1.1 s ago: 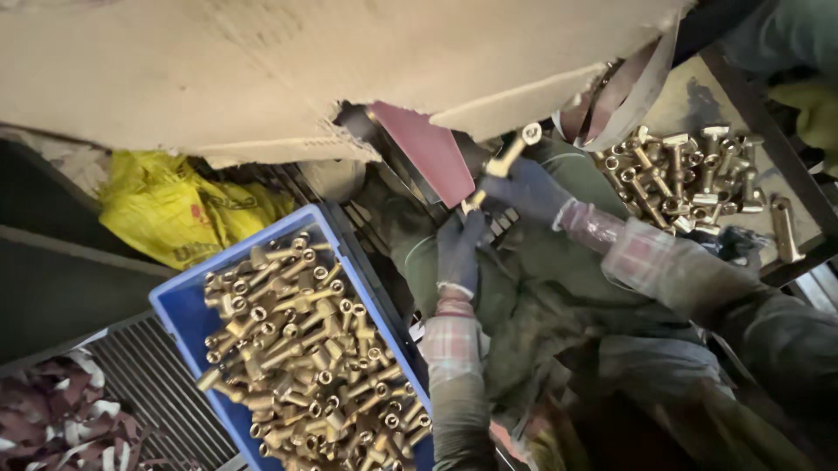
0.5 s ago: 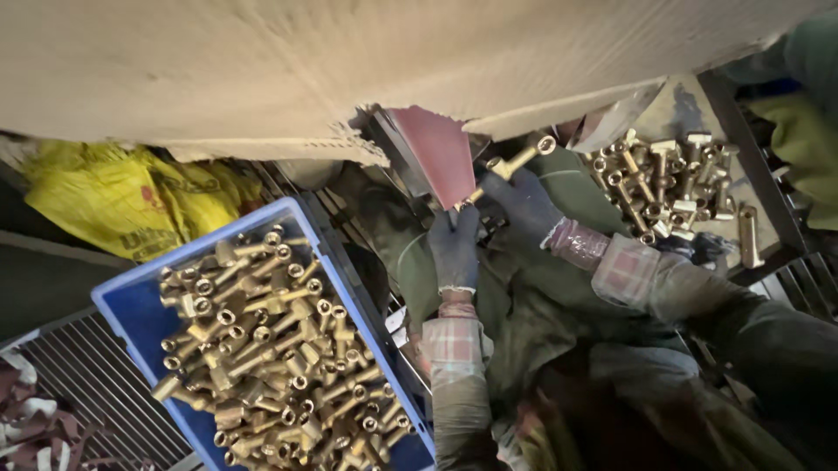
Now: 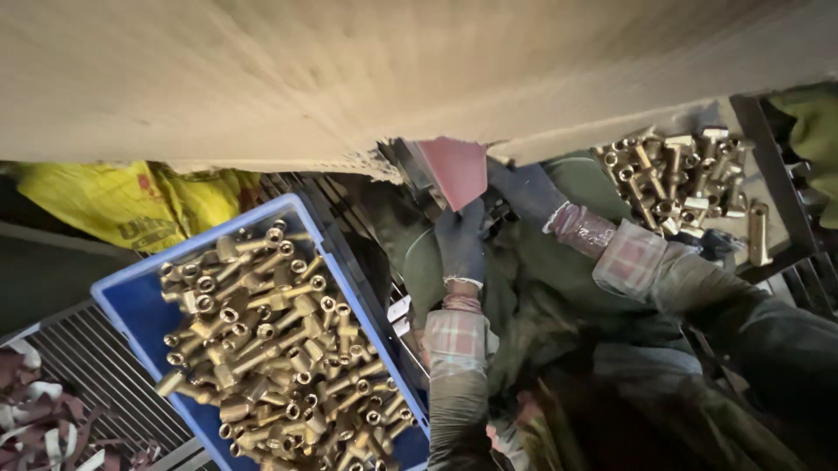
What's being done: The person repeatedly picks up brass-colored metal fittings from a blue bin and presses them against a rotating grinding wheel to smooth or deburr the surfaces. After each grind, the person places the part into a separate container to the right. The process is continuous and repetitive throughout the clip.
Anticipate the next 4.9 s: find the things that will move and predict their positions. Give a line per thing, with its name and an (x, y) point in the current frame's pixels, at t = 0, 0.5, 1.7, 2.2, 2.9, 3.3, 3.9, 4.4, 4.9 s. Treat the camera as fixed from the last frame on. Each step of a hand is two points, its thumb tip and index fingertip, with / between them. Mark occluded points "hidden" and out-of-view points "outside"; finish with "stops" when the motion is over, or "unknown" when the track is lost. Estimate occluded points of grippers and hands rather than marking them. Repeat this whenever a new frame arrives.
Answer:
brass fitting with T-shaped ends: (528, 205) (545, 238) (506, 175) (534, 216) (491, 244) (486, 241) (490, 242) (482, 230) (488, 243)
left hand: (474, 203)/(478, 204) (505, 284)/(484, 268) (477, 211)/(479, 212) (499, 255)/(485, 232) (472, 226)/(472, 232) (463, 212)/(468, 213) (464, 213)/(470, 207) (460, 203)/(467, 198) (467, 223)/(464, 233)
right hand: (480, 168)/(473, 150) (557, 230)/(523, 232) (496, 175)/(488, 175) (522, 216)/(507, 205) (481, 265)/(480, 249) (477, 253)/(477, 244) (476, 254)/(475, 243) (462, 233)/(458, 229) (479, 263)/(478, 250)

